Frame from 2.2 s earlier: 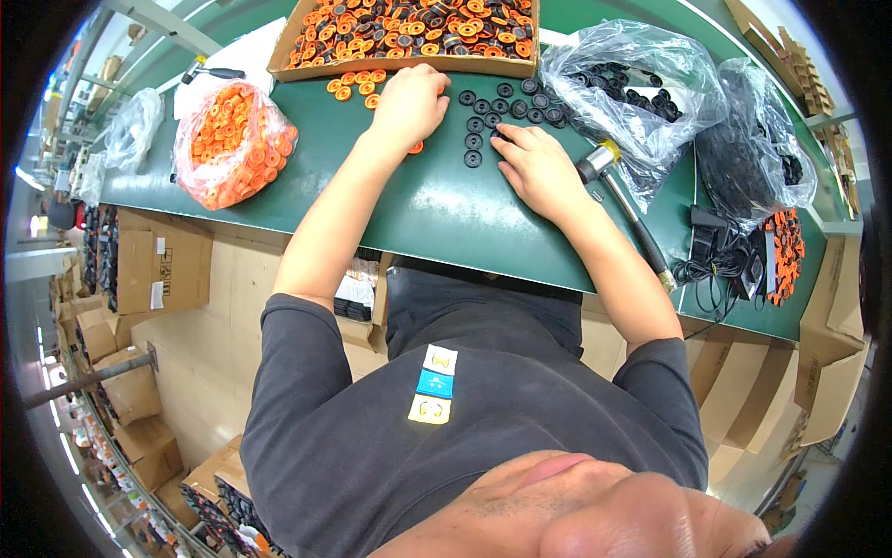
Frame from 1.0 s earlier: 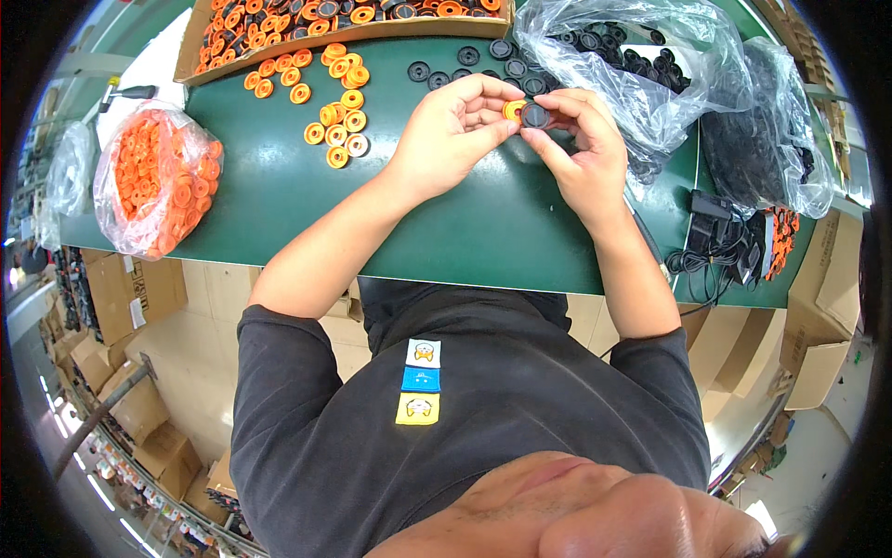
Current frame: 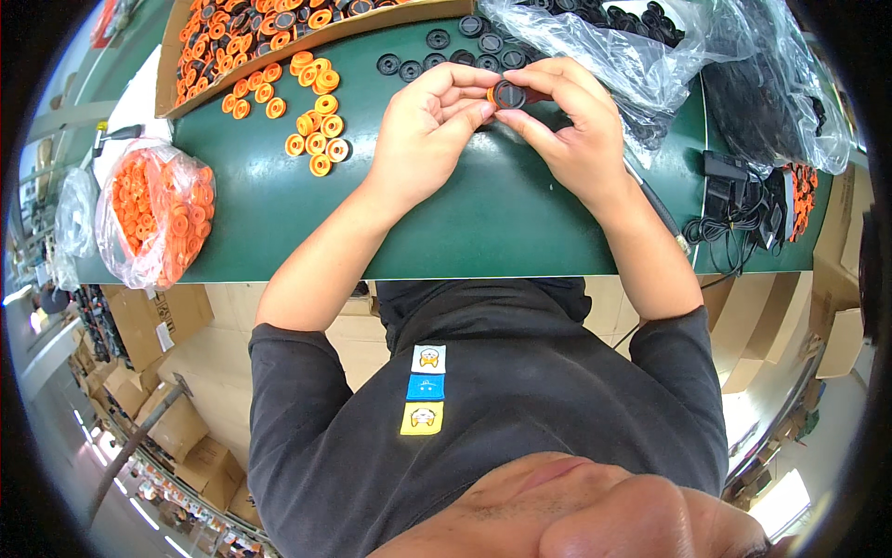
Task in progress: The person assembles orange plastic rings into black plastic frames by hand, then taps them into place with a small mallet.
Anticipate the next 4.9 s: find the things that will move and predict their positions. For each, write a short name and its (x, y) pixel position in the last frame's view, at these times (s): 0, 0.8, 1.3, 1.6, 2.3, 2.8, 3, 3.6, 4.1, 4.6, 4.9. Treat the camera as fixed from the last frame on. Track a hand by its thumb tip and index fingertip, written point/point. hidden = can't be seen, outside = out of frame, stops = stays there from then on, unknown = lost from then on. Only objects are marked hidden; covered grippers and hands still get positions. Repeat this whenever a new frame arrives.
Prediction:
left hand: (490, 106)/(494, 82) (476, 107)/(483, 82) (477, 105)/(483, 79) (484, 108)/(483, 79) (488, 111)/(495, 87) (490, 118)/(496, 99) (493, 114)/(494, 91) (494, 106)/(496, 77) (498, 109)/(502, 94) (481, 91)/(487, 85) (478, 88)/(491, 81)
right hand: (504, 115)/(511, 76) (496, 121)/(505, 84) (494, 123)/(504, 85) (494, 125)/(499, 89) (503, 118)/(501, 93) (507, 126)/(506, 104) (507, 122)/(498, 96) (509, 112)/(500, 84) (504, 120)/(500, 101) (506, 118)/(497, 82) (506, 119)/(497, 78)

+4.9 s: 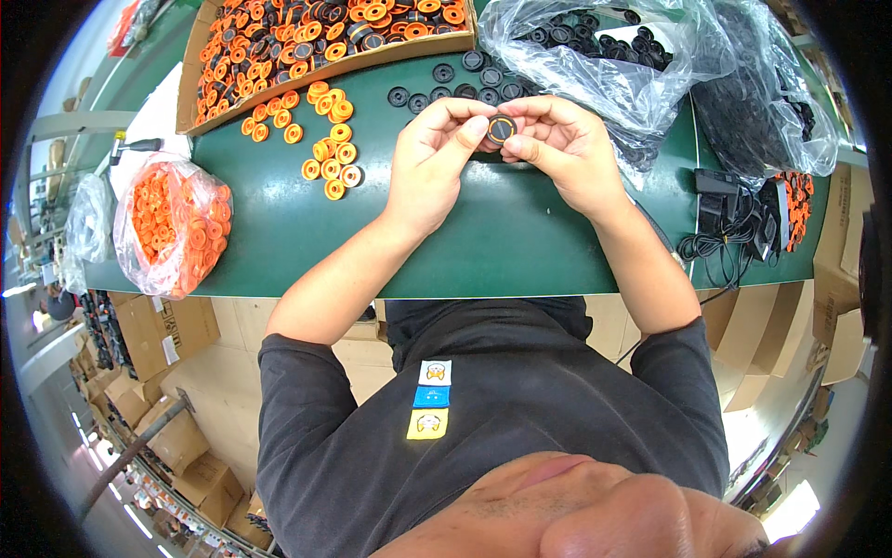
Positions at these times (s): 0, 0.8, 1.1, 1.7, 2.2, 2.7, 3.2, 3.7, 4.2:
black round plastic frame: (500, 128) (499, 125) (494, 130) (504, 138) (508, 127) (506, 127) (508, 130) (496, 125) (493, 111)
left hand: (480, 119)/(492, 113) (490, 141)/(490, 111) (482, 143)/(483, 102) (501, 153)/(493, 100) (497, 138)/(500, 117) (497, 139)/(509, 126) (498, 143)/(496, 122) (490, 137)/(491, 90) (493, 125)/(488, 85)
right hand: (505, 148)/(497, 110) (508, 139)/(506, 112) (504, 141)/(499, 113) (501, 152)/(495, 130) (506, 145)/(507, 124) (507, 144)/(517, 124) (505, 145)/(502, 125) (490, 167)/(495, 147) (497, 130)/(500, 113)

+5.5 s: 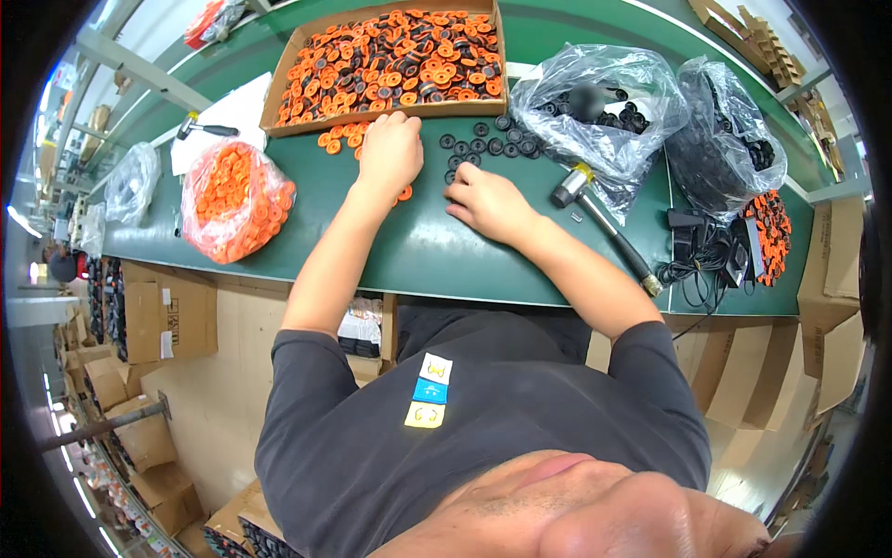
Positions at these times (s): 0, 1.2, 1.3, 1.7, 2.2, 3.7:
left hand: (417, 133)/(417, 125) (495, 161)/(498, 140) (495, 161)/(499, 140) (498, 165)/(505, 145) (499, 165)/(504, 143) (490, 162)/(494, 146)
right hand: (453, 213)/(453, 196) (506, 165)/(503, 142) (503, 165)/(503, 141) (506, 168)/(505, 139) (506, 167)/(507, 141) (495, 173)/(502, 149)

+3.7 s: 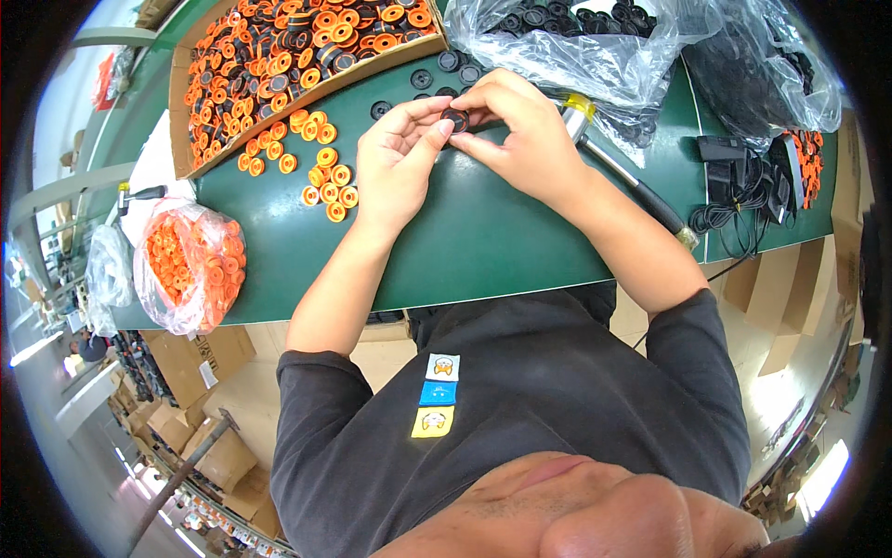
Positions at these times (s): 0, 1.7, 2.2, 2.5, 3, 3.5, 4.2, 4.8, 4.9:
orange plastic ring: hidden (453, 105) (449, 118) (452, 126) (446, 124) (441, 128) (455, 149) hidden hidden
black round plastic frame: (454, 120) (453, 103) (448, 112) (450, 120) (445, 118) (440, 121) (454, 142) hidden hidden
left hand: (446, 124)/(446, 98) (447, 121)/(446, 92) (446, 126)/(432, 106) (448, 132)/(432, 95) (447, 128)/(430, 98) (443, 130)/(433, 107) (449, 144)/(444, 135) (332, 33)/(319, 20) (318, 47)/(306, 34)
right hand: (456, 137)/(455, 104) (464, 126)/(450, 88) (462, 126)/(448, 99) (463, 127)/(455, 104) (454, 135)/(454, 113) (456, 140)/(455, 114) (459, 151)/(460, 133) (449, 139)/(440, 119) (451, 136)/(438, 116)

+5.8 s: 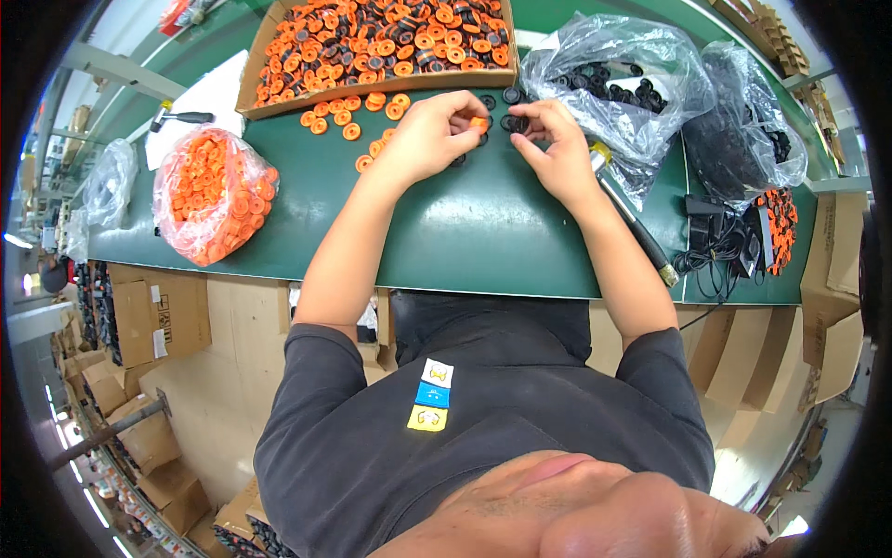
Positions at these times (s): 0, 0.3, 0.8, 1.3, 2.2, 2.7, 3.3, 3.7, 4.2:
orange plastic ring: (479, 124) (504, 132) (506, 131) (504, 135) (503, 143) (503, 148) (508, 130) (513, 130) hidden
black round plastic frame: (517, 124) (521, 131) (524, 131) (519, 133) (513, 142) (512, 149) (505, 139) (509, 137) (512, 142)
left hand: (470, 129)/(470, 117) (501, 137)/(507, 121) (506, 143)/(507, 120) (505, 145)/(508, 123) (500, 149)/(507, 131) (497, 153)/(504, 136) (499, 145)/(502, 128) (496, 142)/(505, 124) (498, 145)/(506, 131)
right hand: (515, 135)/(511, 109) (517, 145)/(513, 115) (519, 146)/(516, 112) (517, 149)/(517, 119) (507, 158)/(515, 131) (509, 163)/(516, 138) (504, 153)/(510, 130) (511, 149)/(512, 129) (514, 153)/(514, 137)

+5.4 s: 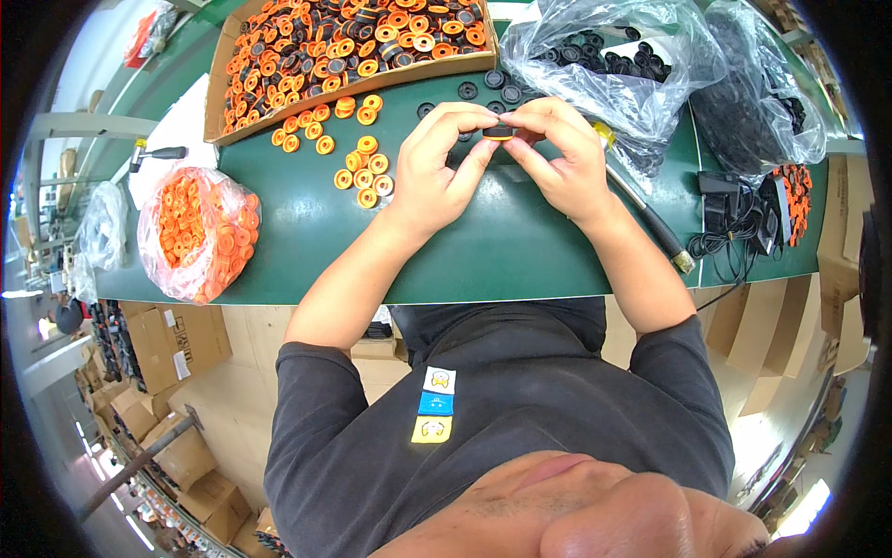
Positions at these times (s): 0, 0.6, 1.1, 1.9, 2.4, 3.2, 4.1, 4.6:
orange plastic ring: (498, 138) (486, 140) (415, 74) hidden hidden hidden hidden hidden
orange plastic ring: hidden hidden hidden hidden (440, 82) (494, 121) (491, 123) hidden
black round plastic frame: hidden hidden hidden hidden (488, 152) (509, 124) (501, 122) (499, 126)
left hand: (492, 144)/(490, 121) (485, 144)/(485, 97) (420, 74)/(410, 61) (367, 111)/(366, 100) (435, 93)/(430, 74) (491, 134)/(500, 107) (487, 132)/(498, 108) (485, 136)/(491, 112)
right hand: (507, 142)/(504, 118) (501, 149)/(497, 120) (494, 146)/(508, 146) (466, 181)/(455, 159) (484, 165)/(478, 144) (506, 141)/(514, 122) (499, 141)/(501, 111) (498, 142)/(500, 113)

